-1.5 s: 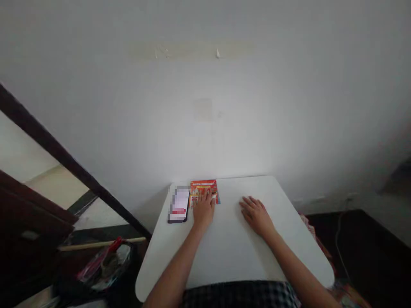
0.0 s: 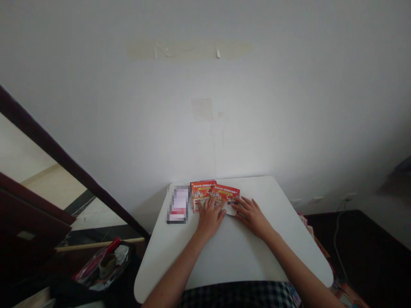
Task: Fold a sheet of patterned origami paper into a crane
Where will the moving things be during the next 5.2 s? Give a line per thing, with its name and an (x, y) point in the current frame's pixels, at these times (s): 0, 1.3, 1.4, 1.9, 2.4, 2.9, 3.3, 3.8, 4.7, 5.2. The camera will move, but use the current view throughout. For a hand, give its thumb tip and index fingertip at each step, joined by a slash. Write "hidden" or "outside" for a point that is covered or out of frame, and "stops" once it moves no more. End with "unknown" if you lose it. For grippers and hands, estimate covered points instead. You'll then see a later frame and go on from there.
red patterned paper sheet: (225, 200) (233, 211) (233, 211) (233, 211) (233, 211) (234, 211) (234, 212) (234, 212) (234, 209) (233, 205)
left hand: (223, 211)/(225, 202) (231, 213)/(231, 202) (231, 214)/(231, 203) (230, 214)/(231, 202) (230, 214)/(228, 201) (229, 221)/(231, 209) (229, 233)/(230, 211) (228, 230)/(231, 214) (227, 215)/(226, 209) (224, 210)/(221, 194)
right hand: (238, 216)/(232, 206) (238, 218)/(235, 204) (239, 215)/(236, 204) (241, 213)/(239, 199) (241, 214)/(242, 198) (243, 225)/(237, 209) (245, 231)/(239, 209) (245, 231)/(239, 215) (246, 219)/(243, 216) (245, 206)/(244, 204)

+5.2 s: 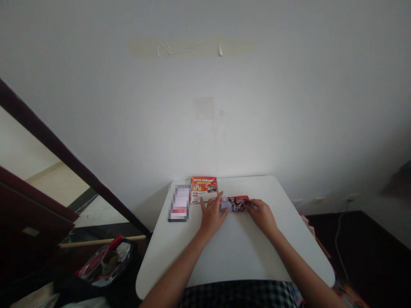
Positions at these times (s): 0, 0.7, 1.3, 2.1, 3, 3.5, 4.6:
left hand: (226, 209)/(222, 192) (226, 209)/(228, 203) stops
right hand: (247, 205)/(245, 203) (245, 206)/(246, 204) (246, 207)/(246, 203) (245, 207)/(246, 203) (245, 207)/(246, 203) (245, 207)/(244, 200) (238, 208)/(239, 205)

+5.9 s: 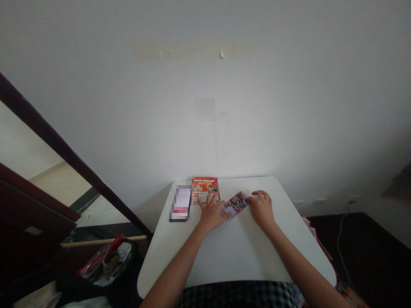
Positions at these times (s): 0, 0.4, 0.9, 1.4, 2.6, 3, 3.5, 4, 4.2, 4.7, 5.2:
left hand: (231, 215)/(227, 205) (233, 216)/(233, 202) (236, 206)/(234, 197) (237, 206)/(236, 195) (236, 206)/(236, 195) (237, 211)/(234, 195) (237, 211)/(234, 195) (238, 216)/(235, 200) stops
right hand: (252, 202)/(246, 200) (245, 196)/(241, 192) (243, 194)/(241, 192) (243, 199)/(241, 195) (245, 216)/(242, 205) (245, 210)/(243, 209) (242, 205)/(240, 204) (243, 209)/(241, 208) (243, 204)/(241, 203) (241, 195)/(240, 197) (241, 190)/(240, 191)

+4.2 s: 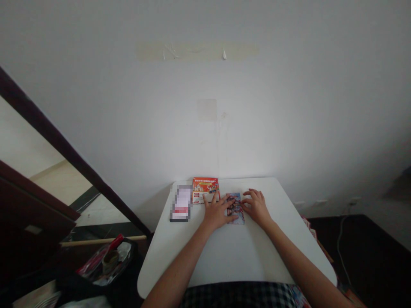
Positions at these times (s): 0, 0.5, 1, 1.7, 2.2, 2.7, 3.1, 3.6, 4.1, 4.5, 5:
right hand: (243, 205)/(242, 205) (241, 197)/(241, 198) (242, 192)/(240, 192) (241, 194)/(240, 195) (243, 203)/(240, 202) (242, 202)/(240, 202) (240, 199)/(239, 199) (243, 209)/(241, 209) (244, 215)/(242, 215) stops

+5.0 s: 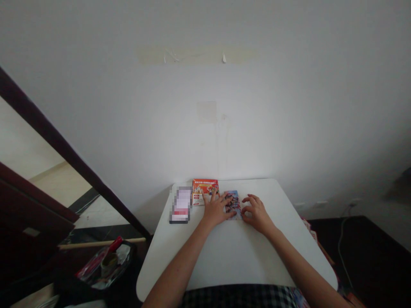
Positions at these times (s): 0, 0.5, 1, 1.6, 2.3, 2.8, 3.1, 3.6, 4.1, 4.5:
right hand: (244, 215)/(242, 215) (241, 205)/(239, 205) (242, 205)/(240, 205) (239, 195)/(238, 197) (240, 190)/(239, 190) (240, 193)/(238, 195) (240, 197)/(239, 199) (242, 206)/(240, 207) stops

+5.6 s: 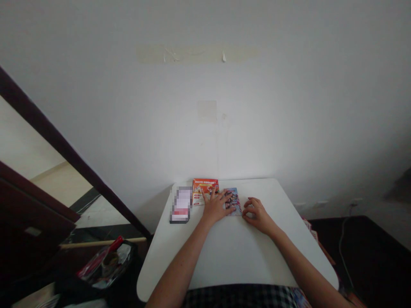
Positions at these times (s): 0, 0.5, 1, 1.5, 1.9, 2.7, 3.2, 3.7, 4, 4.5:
left hand: (235, 209)/(232, 195) (233, 205)/(232, 195) (231, 211)/(230, 202) (231, 209)/(230, 203) (231, 209)/(230, 202) (231, 212)/(227, 193) (232, 212)/(230, 200) (234, 217)/(231, 200) (234, 216)/(232, 202) (232, 213)/(231, 204)
right hand: (245, 216)/(243, 217) (239, 215)/(236, 207) (241, 212)/(236, 207) (239, 214)/(236, 206) (237, 213)/(236, 204) (242, 208)/(239, 197) (249, 207)/(240, 196) (245, 208)/(239, 200) (245, 209)/(240, 201) (245, 213)/(238, 203)

